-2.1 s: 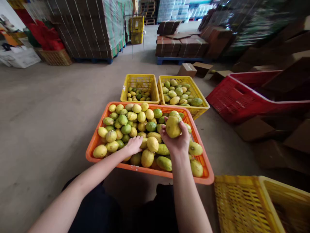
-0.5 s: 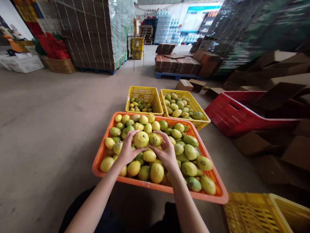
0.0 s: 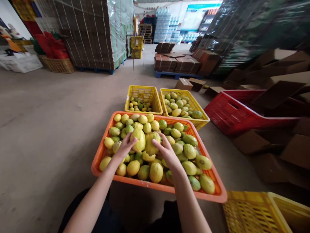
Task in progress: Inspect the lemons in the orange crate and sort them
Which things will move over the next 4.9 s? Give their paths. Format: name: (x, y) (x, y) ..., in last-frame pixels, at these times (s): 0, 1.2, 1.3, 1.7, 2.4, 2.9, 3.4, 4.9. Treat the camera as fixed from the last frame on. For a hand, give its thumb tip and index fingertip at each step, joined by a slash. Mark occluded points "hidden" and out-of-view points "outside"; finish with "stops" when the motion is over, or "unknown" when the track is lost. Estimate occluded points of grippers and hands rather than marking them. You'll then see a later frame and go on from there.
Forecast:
ribbed yellow lemon: (153, 142) (150, 142) (153, 139) (156, 136) (154, 135) (150, 140) (154, 139) (163, 138)
large pale yellow lemon: (138, 140) (136, 139) (137, 136) (141, 135) (140, 133) (136, 136) (135, 135) (130, 133)
left hand: (139, 137)/(138, 135) (131, 130)/(136, 133) (136, 135)/(134, 128) (146, 143)/(135, 130) (138, 135)/(135, 129) (139, 138)/(134, 129) (129, 129)/(133, 127) (125, 125)/(129, 125)
right hand: (151, 138)/(152, 133) (153, 133)/(147, 136) (154, 135)/(154, 130) (149, 140)/(160, 131) (157, 133)/(157, 132) (145, 137)/(146, 135) (158, 133)/(155, 134) (167, 128)/(163, 131)

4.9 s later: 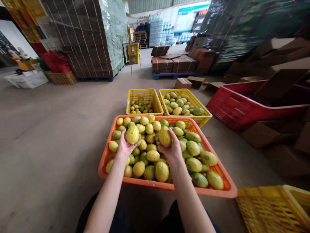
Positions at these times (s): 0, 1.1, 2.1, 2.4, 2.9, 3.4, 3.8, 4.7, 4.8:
ribbed yellow lemon: (165, 137) (158, 136) (160, 137) (161, 136) (163, 138) (151, 137) (140, 133) stops
large pale yellow lemon: (132, 135) (133, 135) (131, 136) (134, 137) (132, 137) (134, 140) (137, 144) (154, 135) (155, 134)
left hand: (127, 128)/(131, 127) (128, 129)/(133, 126) (126, 128)/(132, 126) (129, 130)/(137, 128) (126, 129)/(131, 127) (130, 132)/(135, 130) (133, 132)/(136, 130) (146, 138)/(140, 129) (147, 140)/(141, 129)
right hand: (167, 127)/(164, 130) (163, 128)/(158, 130) (161, 129)/(160, 129) (167, 129)/(160, 129) (165, 127)/(161, 131) (151, 131)/(152, 128) (129, 152)/(139, 137) (145, 140)/(154, 127) (146, 139)/(154, 127)

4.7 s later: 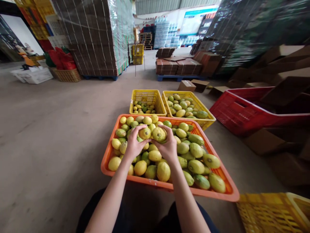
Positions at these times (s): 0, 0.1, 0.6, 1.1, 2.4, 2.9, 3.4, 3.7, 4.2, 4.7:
ribbed yellow lemon: (144, 133) (145, 133) (145, 133) (145, 133) (139, 134) (136, 135) (136, 135) (138, 133) (135, 135) (140, 138)
large pale yellow lemon: (159, 135) (160, 134) (162, 134) (162, 134) (161, 137) (164, 136) (164, 138) (162, 136) (165, 136) (166, 139)
left hand: (151, 137)/(145, 127) (152, 139)/(146, 128) (150, 137)/(147, 128) (151, 137)/(146, 127) (134, 129)/(139, 129) (132, 126)/(137, 127) (132, 125)/(137, 128) (131, 125)/(138, 127) (131, 127)/(137, 124) (135, 130)/(138, 125)
right hand: (149, 139)/(159, 127) (150, 138)/(159, 127) (154, 137)/(162, 126) (154, 137)/(161, 126) (163, 130)/(157, 132) (169, 127)/(162, 128) (168, 128)/(162, 130) (167, 128)/(162, 130) (169, 130)/(161, 128) (171, 134)/(168, 128)

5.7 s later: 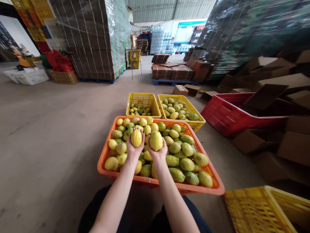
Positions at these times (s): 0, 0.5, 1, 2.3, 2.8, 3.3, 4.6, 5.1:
ribbed yellow lemon: (137, 138) (138, 142) (146, 105) hidden hidden hidden hidden hidden
large pale yellow lemon: (156, 141) (159, 142) (171, 142) hidden hidden hidden hidden hidden
large bumpy green-yellow lemon: hidden hidden hidden hidden (173, 134) hidden (193, 139) (155, 141)
small light green lemon: hidden hidden hidden hidden hidden hidden (165, 133) (134, 133)
left hand: (133, 133)/(134, 128) (136, 137)/(138, 135) (139, 100)/(143, 98) unknown
right hand: (160, 136)/(158, 132) (162, 140)/(161, 135) (174, 139)/(174, 135) (178, 123)/(179, 124) (166, 141)/(170, 138) unknown

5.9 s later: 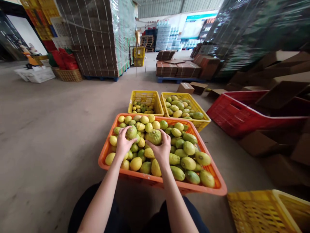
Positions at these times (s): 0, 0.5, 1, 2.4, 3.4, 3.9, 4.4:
large bumpy green-yellow lemon: (154, 137) (148, 138) (150, 138) (153, 134) (153, 138) (153, 140) (151, 141)
small light green lemon: (131, 133) (135, 136) (136, 135) (137, 133) (142, 135) (141, 135) (138, 137)
left hand: (139, 137)/(133, 128) (135, 140)/(139, 129) (138, 131)/(135, 133) (143, 138)/(135, 128) (141, 131)/(140, 132) stops
right hand: (147, 140)/(155, 130) (140, 143)/(147, 132) (148, 134)/(148, 134) (145, 137)/(157, 130) (150, 133)/(150, 133) (155, 131)/(153, 134) (149, 133)/(149, 135)

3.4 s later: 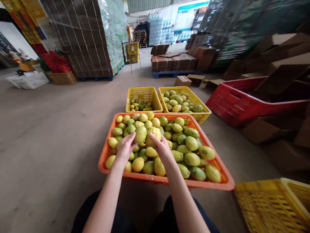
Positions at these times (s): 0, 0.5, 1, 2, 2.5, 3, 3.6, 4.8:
large bumpy green-yellow lemon: (153, 137) (153, 139) (151, 141) (152, 144) (152, 145) (148, 146) (160, 141) (159, 133)
small light green lemon: (140, 135) (139, 135) (137, 137) (134, 141) (136, 145) (136, 141) (136, 139) (139, 136)
left hand: (139, 131)/(138, 132) (138, 131)/(138, 135) (143, 133)/(140, 133) (133, 128)/(136, 134) (136, 132)/(139, 139) unknown
right hand: (148, 132)/(149, 132) (154, 129)/(153, 133) (148, 132)/(148, 134) (154, 130)/(151, 134) (154, 132)/(149, 136) (145, 135)/(145, 135) (164, 133)/(160, 132) (164, 131)/(157, 128)

